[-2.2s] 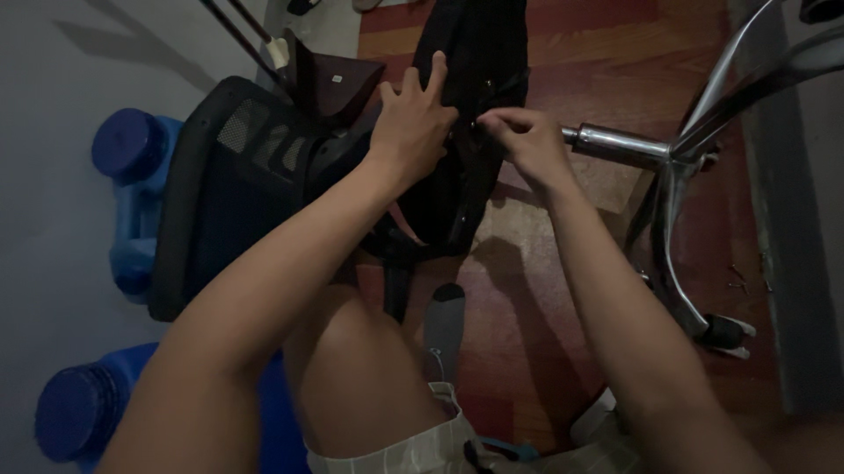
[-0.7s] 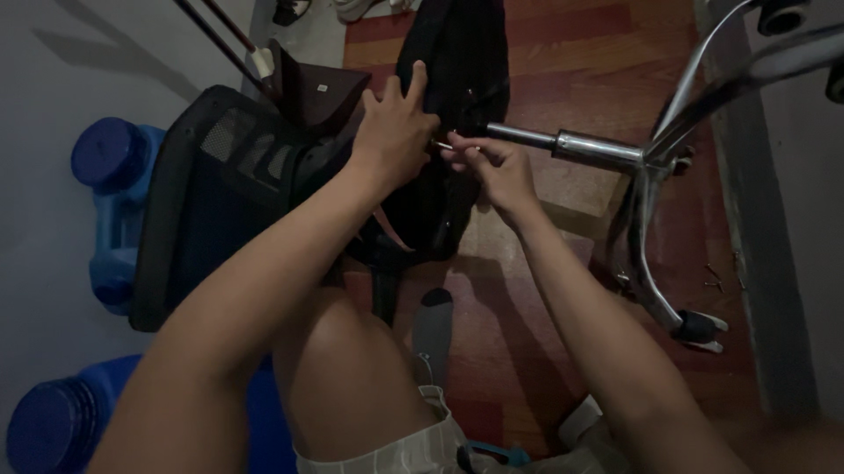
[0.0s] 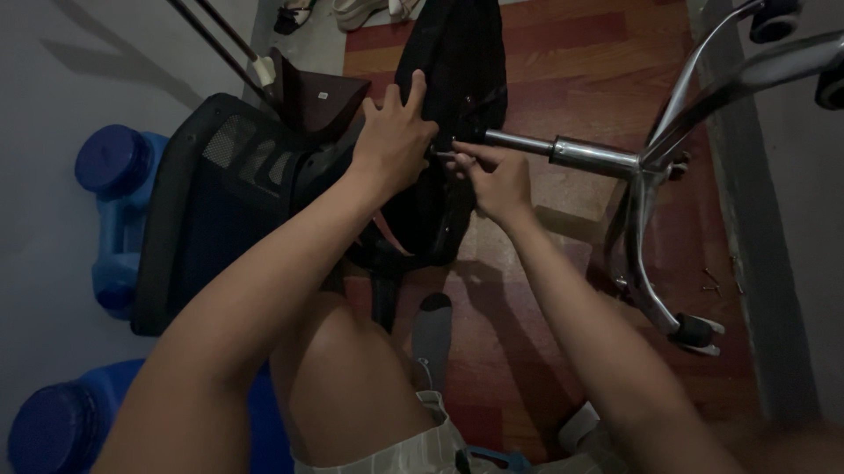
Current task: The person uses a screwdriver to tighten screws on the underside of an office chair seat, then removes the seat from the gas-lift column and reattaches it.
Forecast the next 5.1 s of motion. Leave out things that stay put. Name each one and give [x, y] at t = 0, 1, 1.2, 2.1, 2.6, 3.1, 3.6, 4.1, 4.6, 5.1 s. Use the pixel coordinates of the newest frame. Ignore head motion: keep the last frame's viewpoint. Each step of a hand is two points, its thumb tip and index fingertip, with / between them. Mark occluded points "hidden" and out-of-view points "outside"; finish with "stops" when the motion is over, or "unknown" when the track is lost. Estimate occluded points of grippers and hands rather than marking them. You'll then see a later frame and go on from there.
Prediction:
right hand: [459, 156]/[453, 144] [460, 156]/[455, 145] [459, 161]/[452, 150] [460, 160]/[453, 153] [456, 152]/[449, 150] [455, 153]/[448, 153] [468, 130]/[436, 161] [463, 157]/[463, 140] [455, 137]/[453, 164] [472, 179]/[457, 158]

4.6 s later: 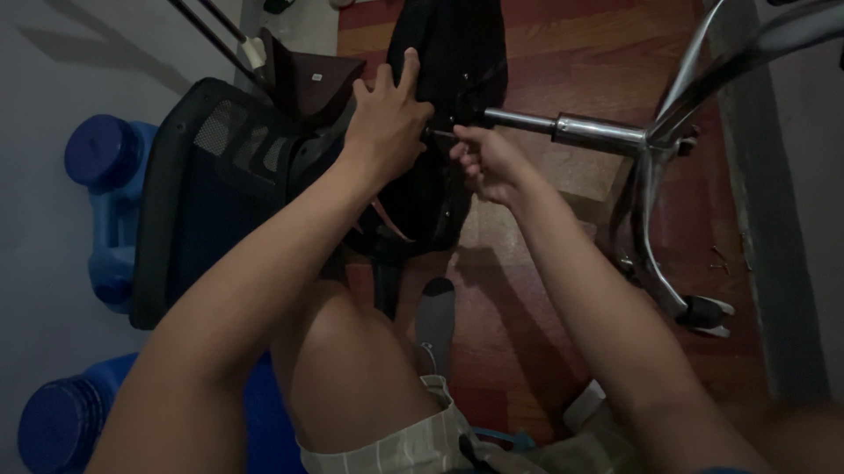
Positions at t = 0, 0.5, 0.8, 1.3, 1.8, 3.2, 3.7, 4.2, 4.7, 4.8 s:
right hand: [450, 119]/[449, 147] [469, 162]/[453, 141] [460, 132]/[457, 158] [465, 129]/[467, 135] [458, 136]/[460, 165] [461, 119]/[455, 155] [465, 121]/[463, 143] [459, 142]/[465, 136] [459, 129]/[458, 167] [460, 128]/[458, 172]

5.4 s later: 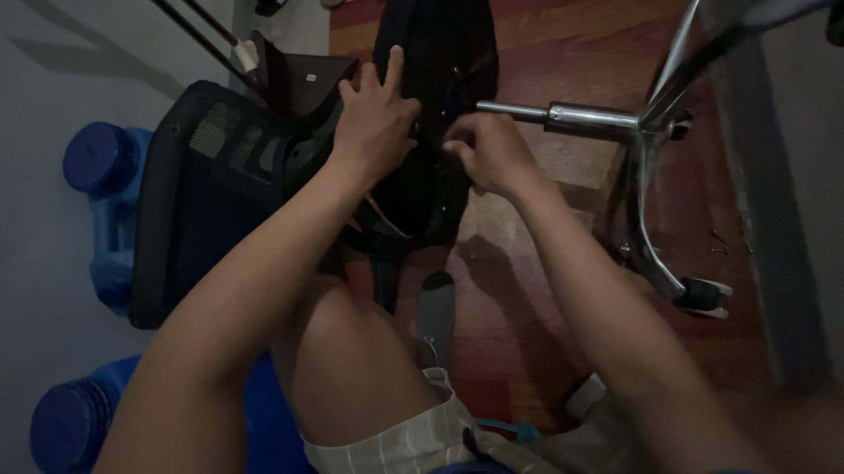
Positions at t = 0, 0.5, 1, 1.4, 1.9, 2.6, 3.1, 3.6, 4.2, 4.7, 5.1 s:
small screwdriver with metal shaft: [455, 138] [453, 139] [443, 135] [481, 172] [477, 200] [474, 213] stops
left hand: [407, 145]/[402, 123] [410, 132]/[421, 63] [405, 124]/[391, 69] [418, 210]/[374, 206] [444, 222]/[402, 220] [442, 229]/[419, 238] [444, 227]/[422, 240] [442, 226]/[420, 225] [443, 224]/[415, 224] [445, 224]/[415, 227] [446, 220]/[405, 207]
right hand: [445, 145]/[446, 144] [451, 136]/[443, 143] [426, 145]/[432, 128] [475, 159]/[472, 163] [484, 201]/[475, 196] [478, 214]/[475, 210] [474, 218]/[472, 217] [474, 214]/[470, 216] [471, 216]/[467, 213] [474, 208]/[469, 211] [475, 218]/[471, 219]

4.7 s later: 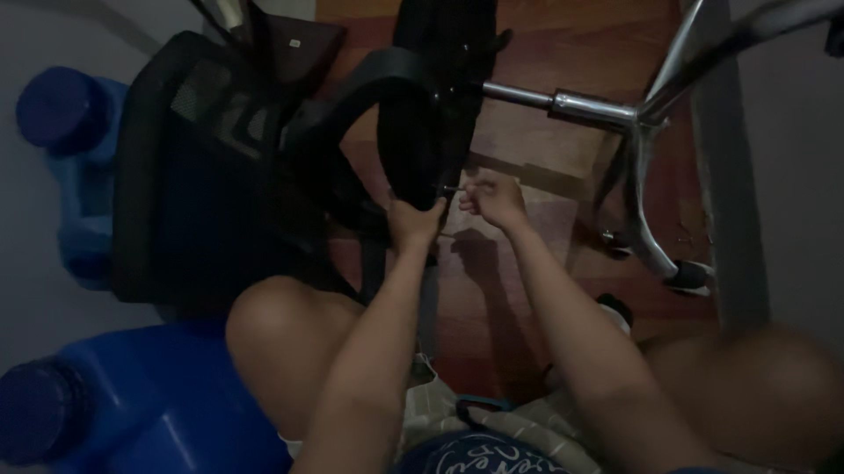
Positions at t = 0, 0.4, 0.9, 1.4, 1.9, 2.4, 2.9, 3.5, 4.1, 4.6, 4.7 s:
left hand: [443, 201]/[410, 204] [444, 196]/[402, 183] [443, 198]/[402, 185] [446, 198]/[403, 187] [445, 198]/[402, 188] [429, 223]/[399, 204] [407, 199]/[391, 180] [440, 202]/[412, 218] [443, 201]/[413, 219] [448, 206]/[415, 218] [446, 205]/[406, 190]
right hand: [473, 185]/[467, 188] [473, 196]/[468, 197] [473, 194]/[467, 196] [468, 210]/[482, 193] [476, 207]/[475, 192] [480, 194]/[474, 200] [478, 193]/[480, 196] [466, 199]/[471, 201] [479, 197]/[474, 205] [477, 207]/[479, 196] [475, 205]/[478, 201]

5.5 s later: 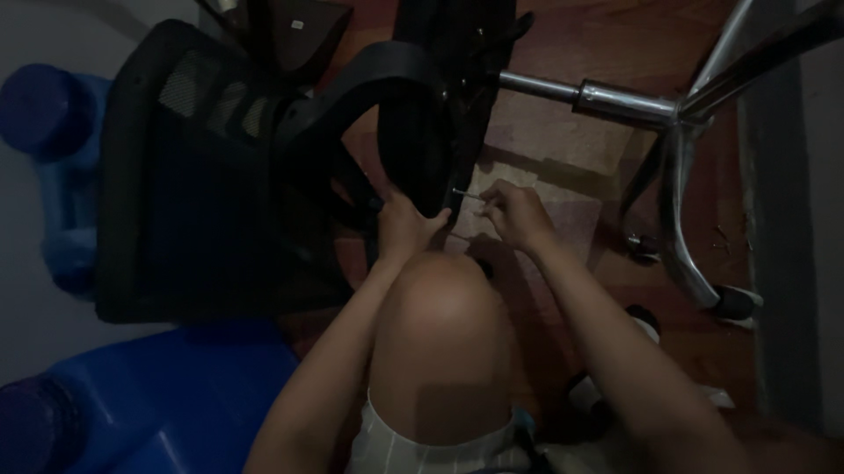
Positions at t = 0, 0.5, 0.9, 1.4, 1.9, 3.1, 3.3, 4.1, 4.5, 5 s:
right hand: [488, 206]/[484, 197] [485, 195]/[482, 209] [480, 202]/[483, 202] [475, 194]/[480, 194] [485, 194]/[480, 205] [479, 197]/[479, 202] [477, 187]/[471, 201] [487, 189]/[475, 208] [481, 206]/[480, 206] [473, 198]/[480, 221]

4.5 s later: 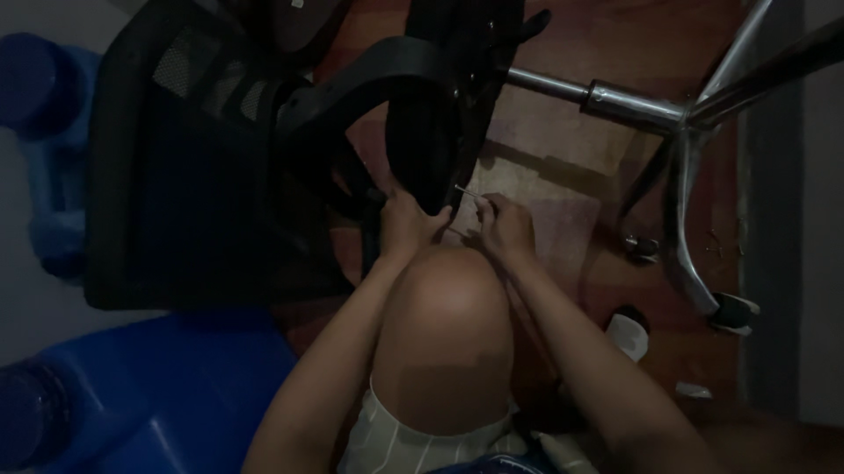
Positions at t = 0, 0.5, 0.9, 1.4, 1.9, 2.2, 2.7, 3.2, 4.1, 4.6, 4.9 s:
left hand: [450, 209]/[409, 195] [450, 211]/[408, 191] [447, 209]/[408, 196] [448, 208]/[405, 196] [450, 209]/[409, 198] [449, 210]/[412, 203] [450, 209]/[409, 192] [451, 206]/[411, 194] [446, 207]/[408, 194] [406, 208]/[387, 167] [407, 212]/[378, 160]
right hand: [483, 201]/[482, 200] [475, 192]/[481, 215] [478, 181]/[470, 197] [482, 204]/[482, 195] [488, 181]/[479, 201] [482, 206]/[481, 189] [478, 188]/[473, 213] [488, 211]/[479, 192] [481, 206]/[483, 194] [484, 192]/[478, 204] [492, 212]/[494, 189]

